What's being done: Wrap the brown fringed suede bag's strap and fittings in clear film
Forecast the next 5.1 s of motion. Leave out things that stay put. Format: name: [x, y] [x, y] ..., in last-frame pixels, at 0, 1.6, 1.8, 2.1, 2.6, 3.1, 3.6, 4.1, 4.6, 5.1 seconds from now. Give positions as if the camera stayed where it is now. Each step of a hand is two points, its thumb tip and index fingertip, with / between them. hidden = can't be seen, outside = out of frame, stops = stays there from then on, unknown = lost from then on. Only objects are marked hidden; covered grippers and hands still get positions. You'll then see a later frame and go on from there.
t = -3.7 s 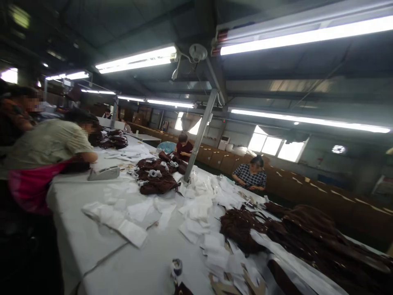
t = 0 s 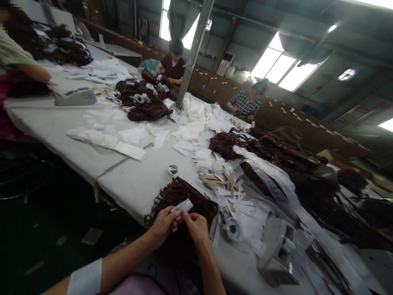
brown fringed suede bag: [183, 217] [215, 211] [209, 209] [202, 208] [190, 205] [184, 218] [181, 225] [181, 226] stops
small white film sleeve: [183, 207] hidden hidden hidden [249, 213] [249, 213] [249, 213] [249, 213] [249, 213] [247, 234]

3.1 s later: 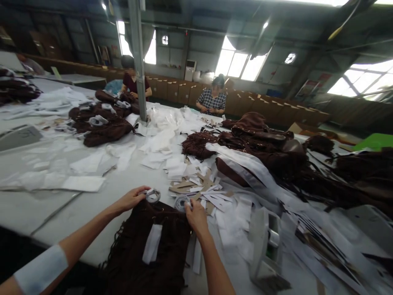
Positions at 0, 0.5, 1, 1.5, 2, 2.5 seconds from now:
brown fringed suede bag: [154, 246] [151, 255] [149, 258] [145, 264] [147, 262] [148, 260]
small white film sleeve: [152, 243] [152, 243] [152, 243] [152, 243] [163, 274] outside
left hand: [148, 195]/[152, 190] [163, 197]/[162, 200] [171, 208]/[162, 205] [166, 229]/[174, 209] unknown
right hand: [189, 201]/[189, 201] [173, 207]/[170, 204] [176, 213]/[177, 202] [169, 229]/[177, 215] [203, 261]/[209, 246] [214, 256]/[212, 246]

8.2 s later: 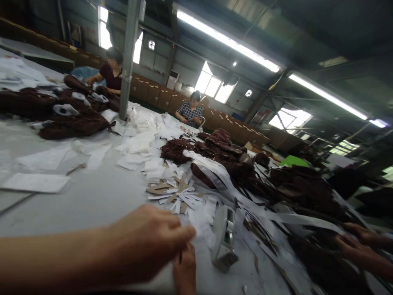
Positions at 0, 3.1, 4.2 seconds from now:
brown fringed suede bag: [176, 152] [161, 93] [116, 270]
left hand: [174, 252]/[183, 249] [131, 181]/[130, 185] [72, 265]/[74, 243]
right hand: [181, 250]/[178, 242] [187, 101]/[188, 100] [148, 278]/[158, 256]

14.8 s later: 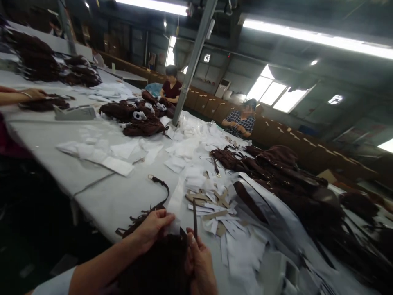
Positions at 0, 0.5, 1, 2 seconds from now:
brown fringed suede bag: [157, 258] [142, 288] [154, 291] [159, 281]
long translucent film strip: [174, 209] [168, 249] [172, 235] [175, 238]
left hand: [176, 214]/[174, 219] [174, 243]/[170, 252] [173, 221]/[171, 234] [178, 222]/[176, 233]
right hand: [191, 230]/[187, 228] [173, 246]/[170, 257] outside [199, 269]/[202, 284]

